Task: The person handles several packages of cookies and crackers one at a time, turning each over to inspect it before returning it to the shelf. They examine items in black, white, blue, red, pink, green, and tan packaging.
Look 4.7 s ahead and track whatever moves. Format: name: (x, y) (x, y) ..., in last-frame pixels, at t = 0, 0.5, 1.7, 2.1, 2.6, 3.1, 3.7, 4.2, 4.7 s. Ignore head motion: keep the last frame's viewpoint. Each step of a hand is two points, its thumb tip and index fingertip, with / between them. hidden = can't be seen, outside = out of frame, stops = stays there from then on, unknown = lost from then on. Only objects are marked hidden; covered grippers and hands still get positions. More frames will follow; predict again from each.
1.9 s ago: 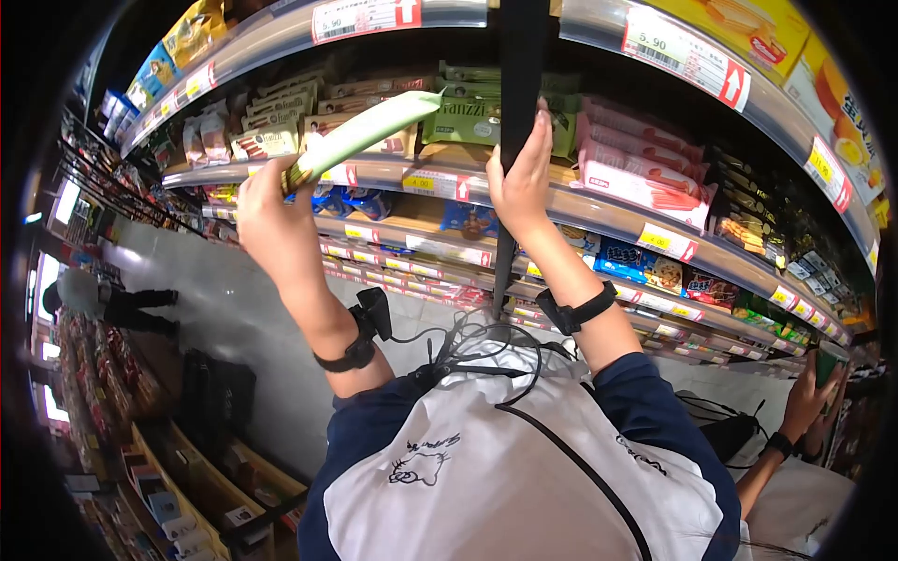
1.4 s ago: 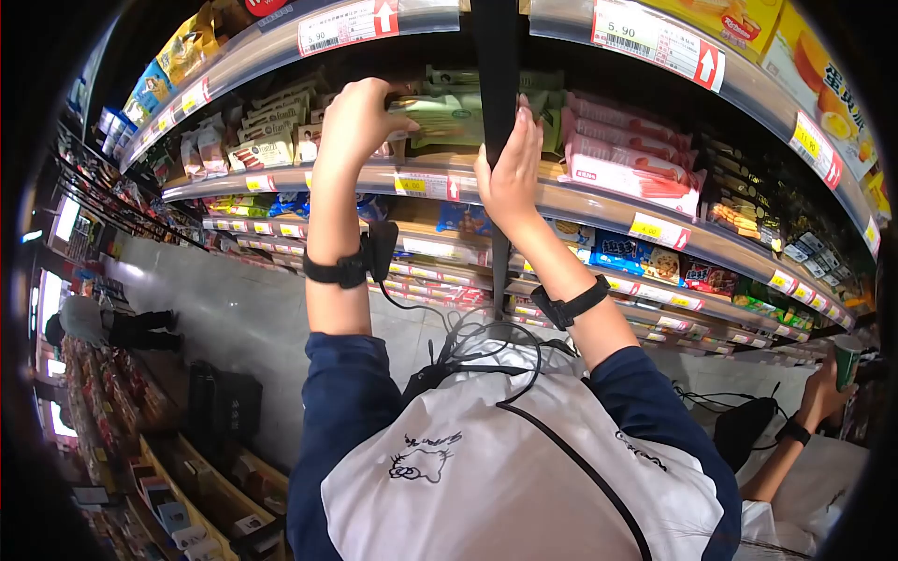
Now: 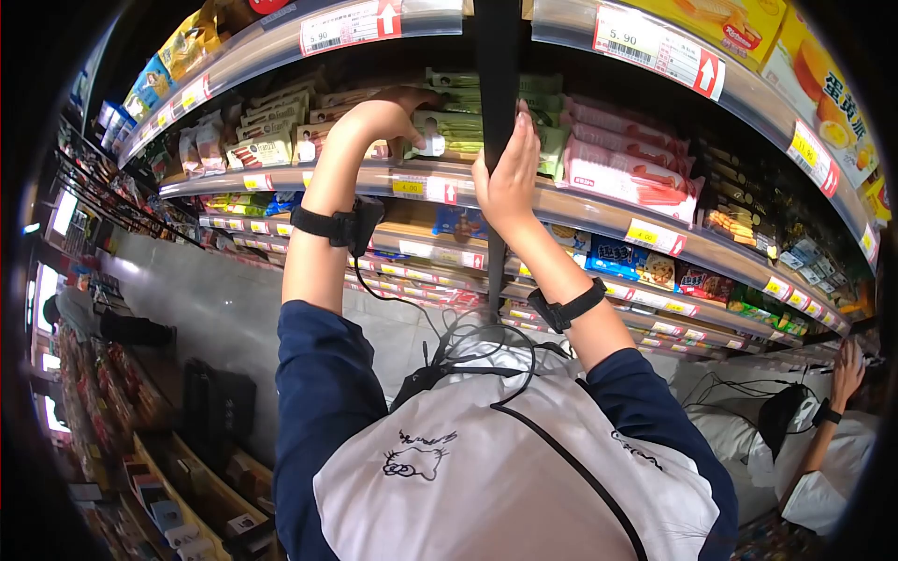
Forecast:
pink Franzzi cookie pack: (631, 181) (631, 181) (611, 171) (618, 153) (571, 189) (615, 205) (703, 214) (683, 189) (668, 185)
left hand: (419, 148)/(438, 102) (420, 119)/(418, 91) (590, 185)/(579, 144) (590, 192)/(549, 123) (523, 220)/(495, 182) (516, 223)/(491, 195) (604, 223)/(576, 185) (590, 185)/(584, 144) (587, 188)/(570, 152)
right hand: (481, 152)/(519, 116) (476, 156)/(517, 116) (630, 183)/(647, 159) (644, 176)/(668, 151) (654, 242)/(763, 276) (664, 257)/(756, 187) (708, 254)/(760, 216) (705, 220)/(719, 192) (692, 209)/(703, 204)

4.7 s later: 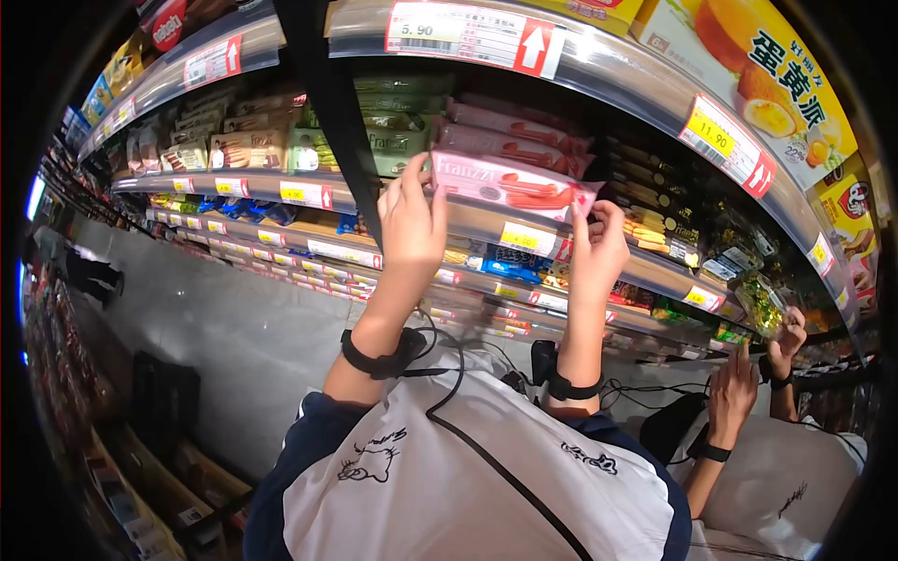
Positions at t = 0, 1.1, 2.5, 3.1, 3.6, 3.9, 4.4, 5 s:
black Franzzi cookie pack: (659, 240) (656, 221) (540, 254) (493, 294) (492, 290) (492, 268) (512, 256) (644, 213)
left hand: (442, 193)/(423, 157) (449, 213)/(453, 173) (492, 284)/(493, 212) (414, 305)/(389, 253) (406, 298)/(374, 247) (405, 289)/(381, 241) (445, 262)/(452, 234) (447, 261)/(454, 243)
right hand: (577, 212)/(594, 207) (660, 219)/(666, 193) (569, 264)/(551, 231) (574, 313)/(695, 256) (559, 285)/(678, 266) (535, 273)/(685, 242) (494, 280)/(509, 229) (655, 213)/(667, 196)

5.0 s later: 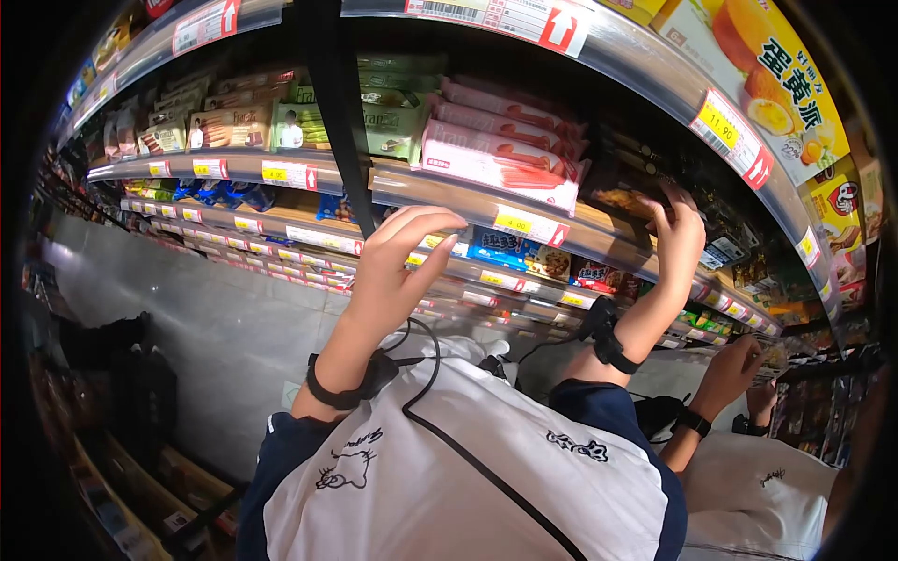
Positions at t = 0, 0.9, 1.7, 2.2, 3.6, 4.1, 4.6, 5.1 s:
pink Franzzi cookie pack: (501, 167) (501, 167) (501, 167) (501, 167) (443, 194) (403, 227) (411, 219) (434, 210)
black Franzzi cookie pack: (638, 201) (633, 212) (632, 217) (631, 214) (648, 225) stops
left hand: (448, 241)/(456, 222) (443, 234)/(452, 219) (442, 234)/(444, 208) (443, 232)/(450, 206) (426, 210)/(364, 137) (325, 241)/(285, 213) (337, 216)/(291, 194) (378, 217)/(337, 176)
right hand: (650, 201)/(661, 184) (608, 183)/(615, 171) (626, 188)/(636, 176) (618, 186)/(629, 180) (511, 209)/(517, 191) (500, 241)/(667, 237) (473, 255)/(598, 200) (524, 218)/(602, 174)

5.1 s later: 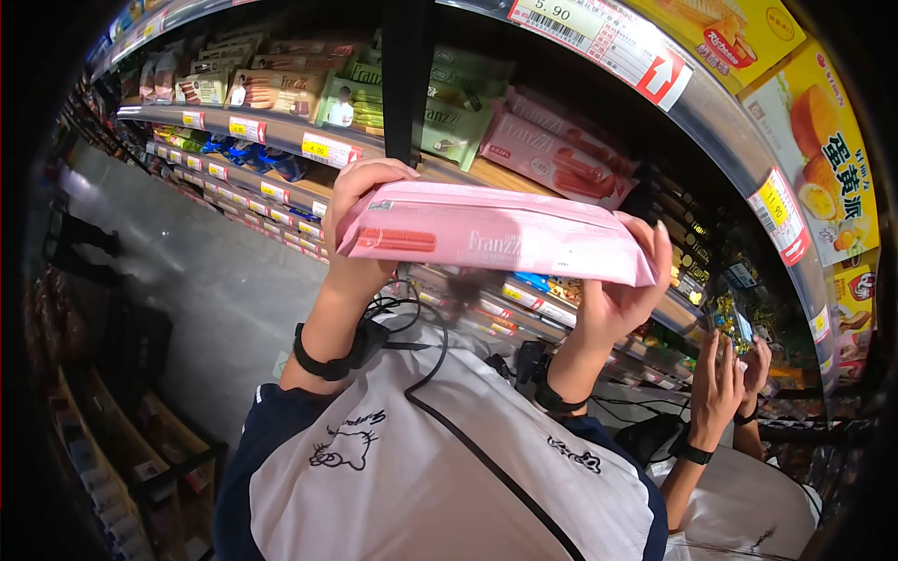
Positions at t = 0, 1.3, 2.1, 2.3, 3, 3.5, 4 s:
pink Franzzi cookie pack: (498, 233) (549, 191) (550, 191) (550, 189) (554, 191) (572, 170) (560, 204)
left hand: (432, 224)/(396, 172) (492, 192)/(503, 153) (498, 177)/(510, 152) (497, 171)/(506, 143) (500, 189)/(491, 135) (501, 231)/(452, 124) (474, 264)/(389, 143)
right hand: (575, 252)/(660, 228) (614, 206)/(631, 189) (612, 205)/(629, 186) (621, 211)/(646, 195) (605, 225)/(634, 214) (609, 247)/(671, 237) (594, 282)/(698, 282)

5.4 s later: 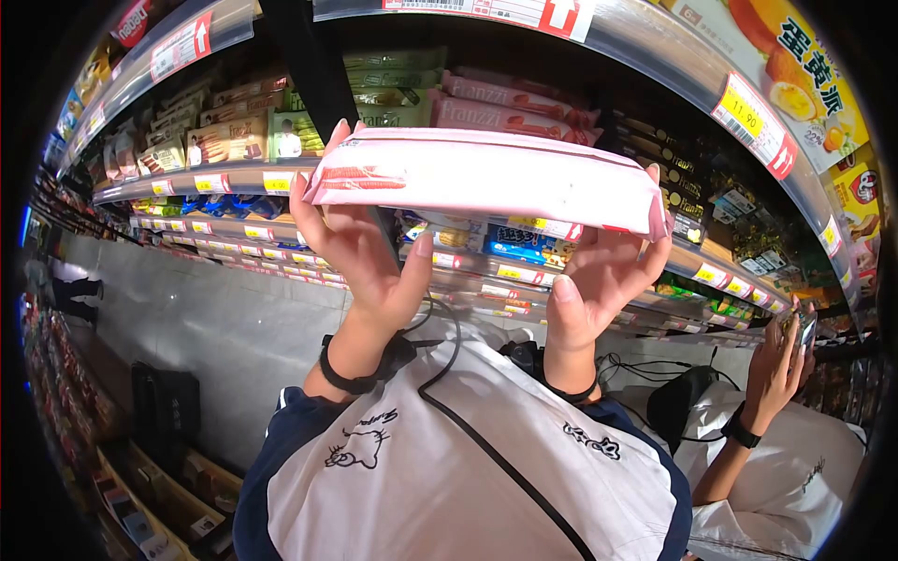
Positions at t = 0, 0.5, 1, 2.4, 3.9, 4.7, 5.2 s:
green Franzzi cookie pack: (309, 135) (309, 135) (309, 135) (309, 135) (472, 105) (248, 190) (266, 204)
pink Franzzi cookie pack: (488, 177) (506, 149) (519, 152) (484, 148) stops
left hand: (428, 228)/(288, 171) (450, 205)/(358, 124) (474, 180)/(414, 115) (249, 213)/(255, 198) (233, 155)/(228, 135) (232, 211)/(228, 187) (221, 221)/(212, 188)
right hand: (547, 279)/(677, 214) (554, 221)/(641, 168) (567, 186)/(613, 159) (520, 182)/(513, 166) (497, 164)/(535, 155) (312, 189)/(485, 89) (307, 226)/(374, 116)

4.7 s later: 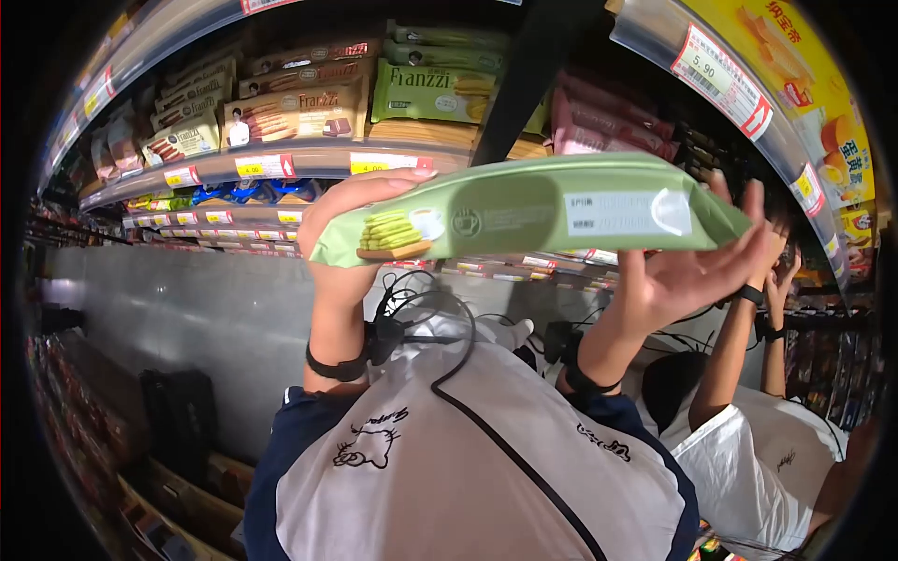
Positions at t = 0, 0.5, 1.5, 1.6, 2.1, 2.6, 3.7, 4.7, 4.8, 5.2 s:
green Franzzi cookie pack: (526, 210) (532, 225) (357, 96) (382, 91) (452, 114) (466, 121) stops
left hand: (409, 215)/(401, 183) (413, 231)/(393, 185) (289, 131)/(273, 116) (315, 115)/(307, 101) (395, 95)/(370, 98) (402, 108)/(402, 74) (397, 118)/(406, 83) (398, 119)/(405, 84) (397, 119)/(404, 85) (345, 127)/(335, 92)
right hand: (618, 229)/(759, 214) (558, 248)/(667, 177) (577, 204)/(603, 141) (576, 200)/(598, 144) (606, 179)/(605, 140) (592, 169)/(596, 141) (527, 135)/(537, 116) (530, 134)/(538, 117) (532, 135)/(538, 120) (563, 165)/(558, 152)

